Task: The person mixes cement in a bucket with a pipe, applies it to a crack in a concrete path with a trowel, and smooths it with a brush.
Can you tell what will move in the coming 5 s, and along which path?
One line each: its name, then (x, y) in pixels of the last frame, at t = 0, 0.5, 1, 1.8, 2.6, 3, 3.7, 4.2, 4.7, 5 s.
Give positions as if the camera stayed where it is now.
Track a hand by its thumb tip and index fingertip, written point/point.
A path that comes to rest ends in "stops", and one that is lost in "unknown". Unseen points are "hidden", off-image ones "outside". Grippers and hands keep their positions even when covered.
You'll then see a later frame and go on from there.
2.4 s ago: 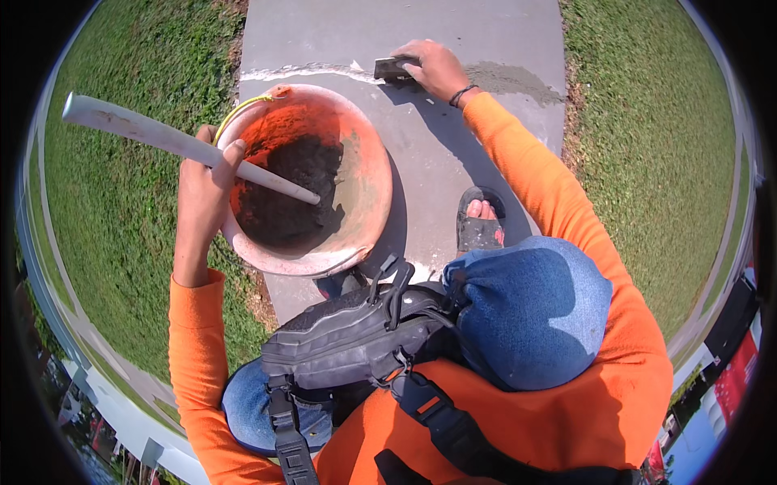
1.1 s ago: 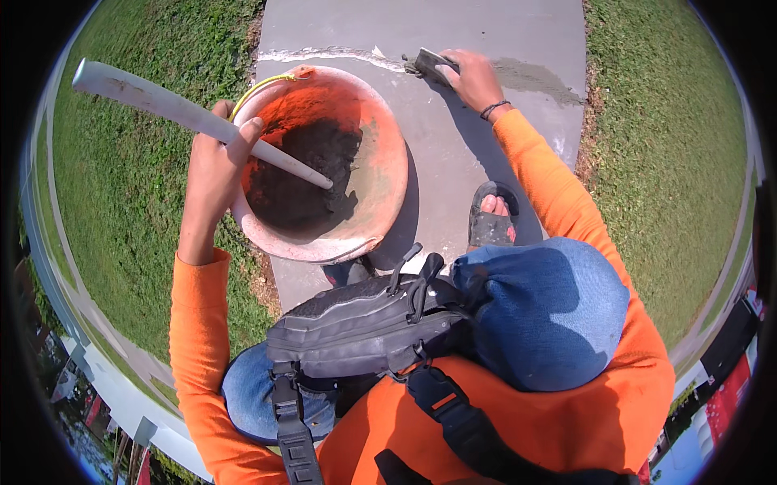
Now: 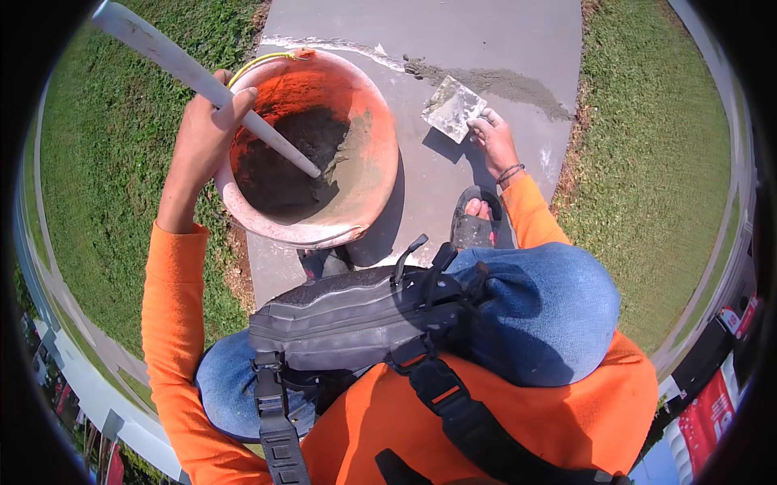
orange bucket with yellow handle: (307, 149) (305, 149) (311, 163) (321, 157) (322, 157) (314, 153) (308, 154) stops
white plastic pipe: (218, 95) (250, 82) (429, 82) (443, 106) (443, 86) (464, 94) (453, 100) (450, 76) (438, 100) (441, 89)
flat metal trowel: (454, 109) (460, 131) stops
left hand: (252, 88)/(238, 97) (281, 83)/(264, 84) (284, 114)/(266, 99) (283, 102)/(271, 101) (287, 99)/(275, 98) (269, 95)/(261, 94) (265, 94)/(258, 95) (268, 94)/(260, 92) (262, 92)/(255, 93) (257, 92)/(251, 92)
right hand: (469, 120)/(468, 113) (452, 97)/(457, 79) (396, 84)/(385, 90) (435, 68)/(430, 114) (451, 48)/(437, 102) (471, 54)/(446, 101) (480, 60)/(449, 108) (446, 44)/(417, 96) (434, 58)/(420, 108) (448, 55)/(432, 102)

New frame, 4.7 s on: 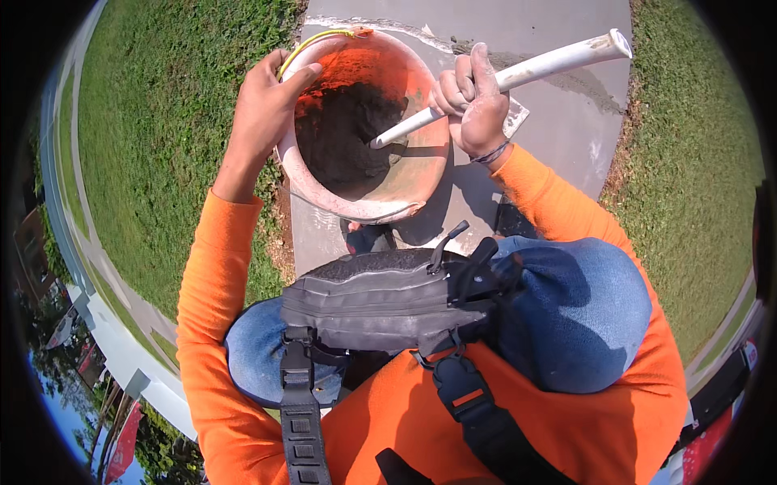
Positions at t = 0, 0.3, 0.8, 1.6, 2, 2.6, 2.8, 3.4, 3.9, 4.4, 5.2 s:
white plastic pipe: (495, 82) (499, 71) (488, 86) (498, 87) (509, 71) (512, 69) (497, 79) (517, 79) (516, 90) (512, 85) (553, 79)
left hand: (316, 66)/(309, 67) (311, 66)/(305, 66) (325, 69)/(316, 68) (328, 69)/(320, 66) (327, 69)/(319, 64) (326, 66)/(318, 65) (328, 66)/(319, 65) (315, 57)/(307, 61) (296, 58)/(293, 60) (304, 57)/(300, 61) (296, 60)/(293, 65)
right hand: (492, 40)/(478, 89) (506, 38)/(489, 84) (484, 40)/(468, 89) (503, 45)/(480, 89) (516, 37)/(493, 82) (497, 36)/(477, 90) (505, 37)/(481, 84) (555, 40)/(522, 83) (561, 47)/(533, 85) (551, 46)/(519, 88) (620, 43)/(570, 83)

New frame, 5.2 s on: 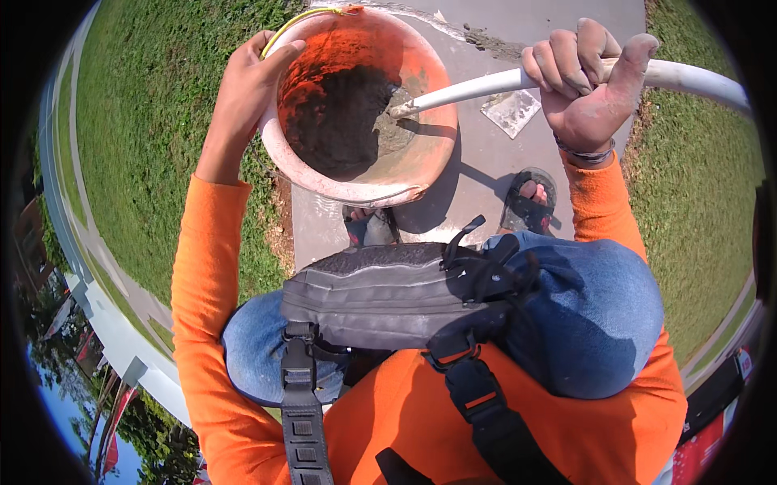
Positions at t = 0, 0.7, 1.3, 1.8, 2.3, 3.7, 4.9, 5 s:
orange bucket with yellow handle: (359, 107) (362, 108) (363, 113) (364, 113) (362, 115) (356, 114) (376, 113) (376, 112)
white plastic pipe: (571, 73) (527, 59) (518, 71) (520, 81) (538, 77) (526, 73) (247, 49) (247, 50)
left hand: (301, 43)/(297, 48) (311, 40)/(308, 42) (321, 43)/(312, 46) (321, 48)/(315, 48) (320, 51)/(312, 52) (312, 46)/(306, 47) (338, 61)/(343, 39) (336, 60)/(341, 39)
right hand: (640, 42)/(588, 78) (539, 21)/(511, 71) (540, 31)/(510, 78) (532, 41)/(500, 83) (556, 35)/(515, 77) (570, 36)/(538, 73) (478, 70)/(483, 52) (504, 89)/(513, 69)

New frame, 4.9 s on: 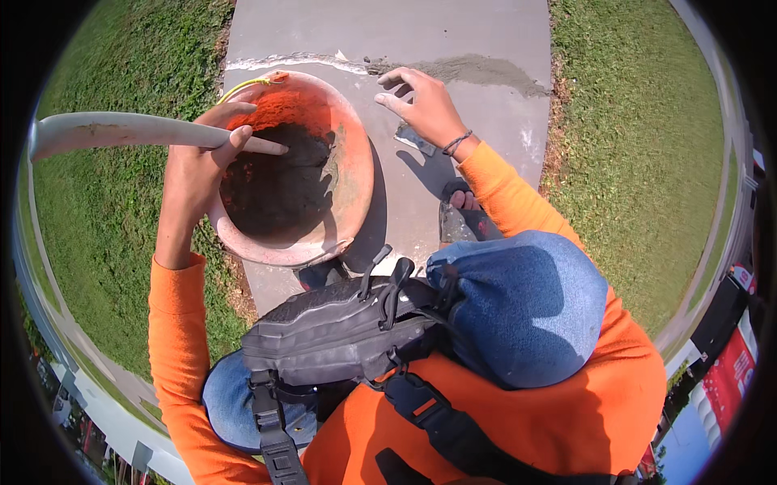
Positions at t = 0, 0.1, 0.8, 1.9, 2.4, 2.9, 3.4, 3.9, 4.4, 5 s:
orange bucket with yellow handle: (291, 169) (291, 168) (286, 167) (282, 170) (279, 172) (277, 172) stops
white plastic pipe: (170, 132) (170, 133) (174, 132) (168, 149) (166, 155) (165, 155) (165, 158) (164, 158) (163, 157) (154, 163)
flat metal trowel: (415, 137) (415, 137) (416, 134) (382, 58) (386, 55) (380, 59) (387, 61) (389, 53) (397, 62) (392, 57)
left hand: (248, 128)/(251, 105) (247, 128)/(249, 105) (235, 126)/(240, 109) (231, 136)/(228, 131) (223, 138)/(221, 141) (221, 139)/(218, 142) (219, 139)/(216, 143) (218, 140)/(213, 144) (218, 140)/(214, 143) (211, 140)/(205, 108)
right hand: (383, 101)/(385, 82) (414, 111)/(420, 89) (429, 143)/(441, 118) (392, 54)/(388, 42) (396, 56)/(392, 45) (390, 54)/(390, 40) (394, 58)/(392, 45) (396, 50)/(399, 39) (403, 55)/(408, 46) (404, 59)/(401, 46)

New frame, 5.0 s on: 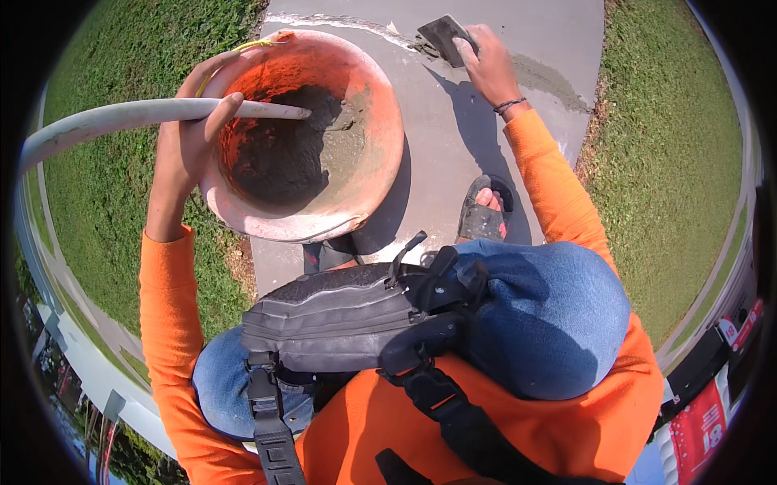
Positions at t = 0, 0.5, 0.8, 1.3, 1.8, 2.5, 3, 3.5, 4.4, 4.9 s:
orange bucket with yellow handle: (301, 136) (312, 154) (321, 157) (313, 141) (312, 119) (91, 348) outside outside outside (334, 483)
white plastic pipe: (170, 109) (159, 109) (175, 114) (170, 108) (213, 71) (149, 435) outside outside outside outside
flat metal trowel: (446, 40) (310, 95) (303, 99) (319, 107) (296, 80) (98, 361) outside outside outside outside
left hand: (238, 91)/(237, 56) (283, 101)/(290, 70) (303, 108)/(297, 84) (277, 105)/(274, 93) (266, 86)/(261, 83) (117, 391)/(104, 376) outside outside outside outside
right hand: (456, 44)/(455, 32) (323, 91)/(322, 70) (304, 108)/(307, 87) (430, 132)/(442, 114) (459, 207)/(464, 194) (642, 286)/(644, 272) (207, 154)/(239, 126) (101, 236)/(103, 221) (216, 416)/(216, 410) (227, 458)/(225, 454)

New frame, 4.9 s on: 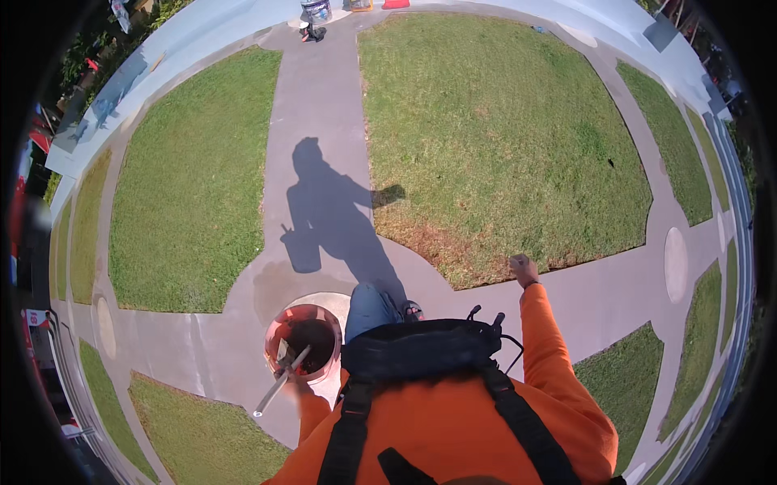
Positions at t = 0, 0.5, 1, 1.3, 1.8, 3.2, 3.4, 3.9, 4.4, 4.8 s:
orange bucket with yellow handle: (303, 343) (296, 272) (245, 180) (255, 139) (242, 101) (259, 49) (262, 47) (273, 43) (276, 23) (271, 1)
white plastic pipe: (282, 381) (275, 298) (223, 197) (234, 157) (224, 110) (255, 37) (258, 35) (269, 31) (276, 14) outside
flat metal trowel: (283, 353) (249, 266) (229, 186) (239, 146) (232, 104) (250, 40) (252, 38) (266, 35) (272, 21) (272, 0)
paintbrush with orange handle: hidden hidden hidden hidden hidden (301, 45) (306, 46) (292, 35) (268, 14) (263, 4)
left hand: (288, 363)/(289, 367) (285, 264)/(287, 271) (237, 181)/(238, 188) (235, 145)/(236, 152) (229, 103)/(229, 108) (250, 34)/(250, 36) (252, 34)/(252, 36) (266, 31)/(267, 34) (273, 18)/(274, 20) outside
right hand: (511, 260)/(513, 259) (487, 233)/(490, 235) (436, 133)/(437, 139) (378, 27)/(381, 30) (366, 71)/(373, 76) (298, 49)/(297, 50) (301, 52)/(299, 54) (294, 36)/(291, 37) (266, 6)/(267, 10) (264, 4)/(260, 5)

